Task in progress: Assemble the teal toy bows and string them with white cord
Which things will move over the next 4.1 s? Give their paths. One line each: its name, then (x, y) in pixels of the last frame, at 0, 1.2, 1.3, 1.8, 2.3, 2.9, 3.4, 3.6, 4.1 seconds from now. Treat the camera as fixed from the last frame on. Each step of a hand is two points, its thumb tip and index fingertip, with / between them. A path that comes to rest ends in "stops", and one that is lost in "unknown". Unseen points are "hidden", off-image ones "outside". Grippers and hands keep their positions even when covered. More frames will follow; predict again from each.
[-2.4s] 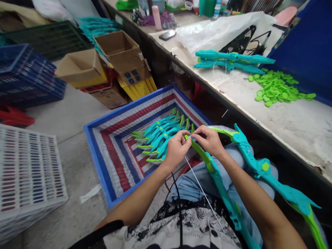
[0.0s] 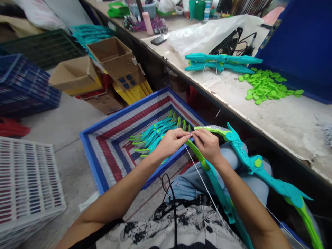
teal toy bow with green tips: (228, 210) (240, 200) (243, 185) (238, 175) (169, 149) (149, 132) (155, 134) (154, 133) (157, 132)
teal toy bow with green tips: (257, 164) (255, 173) (257, 176) (251, 167) (171, 137) (149, 126) (155, 129) (154, 128) (151, 125)
white cord: (206, 189) (264, 191) (261, 175) (266, 166) (185, 128) (140, 126) (149, 127) (148, 126) hidden
left hand: (192, 136)/(194, 140) (228, 181)/(235, 173) (228, 171)/(237, 161) (233, 157)/(239, 154) (160, 144)/(165, 135) (145, 133)/(142, 132) (153, 135)/(151, 134) (151, 134)/(149, 132) (148, 129)/(146, 126)
right hand: (193, 134)/(189, 137) (253, 170)/(249, 167) (254, 172)/(249, 173) (269, 153)/(264, 153) (247, 112)/(246, 109) (185, 109)/(186, 103) stops

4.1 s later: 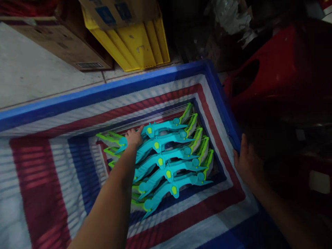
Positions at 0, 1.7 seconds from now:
left hand: (143, 135)/(142, 126) (158, 130)/(147, 124)

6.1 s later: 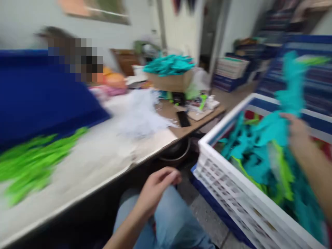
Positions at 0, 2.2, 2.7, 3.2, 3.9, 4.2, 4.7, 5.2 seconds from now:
teal toy bow with green tips: hidden hidden outside outside (102, 242) (108, 229) (107, 229) (100, 233)
small green plastic cap: hidden hidden hidden hidden hidden hidden (36, 185) (80, 225)
left hand: (180, 172)/(180, 176) outside outside outside outside/(98, 231) (118, 240)/(99, 223) (110, 248)/(111, 227) (103, 225)/(111, 217)

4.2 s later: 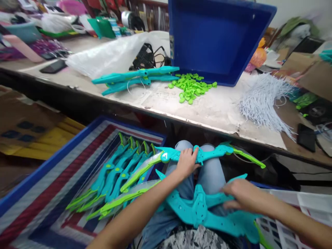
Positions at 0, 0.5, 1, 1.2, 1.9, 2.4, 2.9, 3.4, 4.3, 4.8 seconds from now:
teal toy bow with green tips: (198, 155) (196, 154) (201, 154) (201, 156) (201, 156) (201, 157) (204, 154) (207, 158) stops
pair of unstrung teal toy bows: (200, 207) (194, 202) stops
small green plastic cap: hidden (190, 102) (203, 141) (204, 155) (202, 157) (203, 153) hidden hidden hidden hidden
small green plastic cap: hidden hidden hidden hidden hidden hidden (205, 114) (211, 120) (206, 164) hidden
left hand: (198, 166)/(196, 147) (192, 165)/(200, 156) (199, 150)/(201, 151) (204, 150)/(205, 151) (206, 153)/(205, 151) (201, 168)/(206, 153) (202, 160)/(205, 152) (208, 155)/(207, 155) (210, 161)/(205, 157) (203, 160)/(207, 153)
right hand: (224, 201)/(222, 195) (189, 103)/(188, 102) (203, 144)/(201, 140) (205, 158)/(201, 157) (200, 160)/(200, 145) (197, 106)/(195, 105) (207, 108)/(207, 114) (207, 126)/(208, 122) (203, 165)/(208, 150) (207, 177)/(211, 170)

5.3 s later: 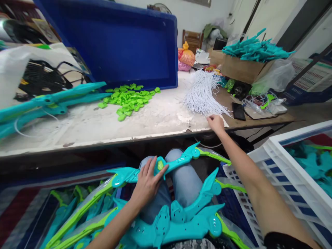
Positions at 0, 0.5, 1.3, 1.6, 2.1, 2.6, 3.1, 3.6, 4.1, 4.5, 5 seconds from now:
teal toy bow with green tips: (160, 167) (161, 167) (161, 166) (162, 166) (162, 166) (163, 165) (163, 167) (164, 154) (164, 158) (165, 159) (160, 167)
white cord: (209, 119) (216, 146) (223, 146) (224, 146) (225, 146) (168, 169) (168, 186) (138, 181) (143, 175) (142, 176) (121, 205)
left hand: (158, 176)/(168, 166) (200, 177)/(203, 179) (225, 167)/(226, 169) (230, 168)/(229, 171) (228, 165)/(224, 167) (87, 172)/(86, 180) (116, 183)/(122, 184) (34, 194)/(44, 196) (36, 186)/(44, 188) (35, 181)/(36, 182) (16, 228)/(34, 215)
right hand: (207, 119)/(206, 121) (214, 128)/(216, 130) (233, 165)/(232, 166) (233, 165)/(231, 167) (230, 166)/(229, 159) (230, 163)/(234, 150) (149, 178)/(140, 173) (156, 162)/(145, 160) (154, 164)/(145, 161) (155, 165)/(146, 162) (89, 190)/(82, 187)

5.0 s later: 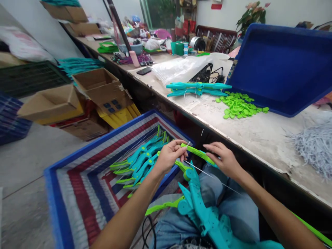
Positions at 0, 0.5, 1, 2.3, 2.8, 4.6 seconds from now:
teal toy bow with green tips: (244, 182) (221, 182) (221, 181) (231, 178) (238, 177) hidden
white cord: (228, 187) (217, 185) hidden (229, 189) (243, 208) hidden
left hand: (190, 147)/(188, 145) (188, 154)/(186, 153) (182, 144)/(186, 147) (183, 149)/(186, 147) (186, 153)/(190, 152) unknown
right hand: (208, 154)/(203, 148) (187, 148)/(190, 152) (183, 153)/(183, 155) (184, 146)/(180, 146) (190, 147)/(187, 149) unknown

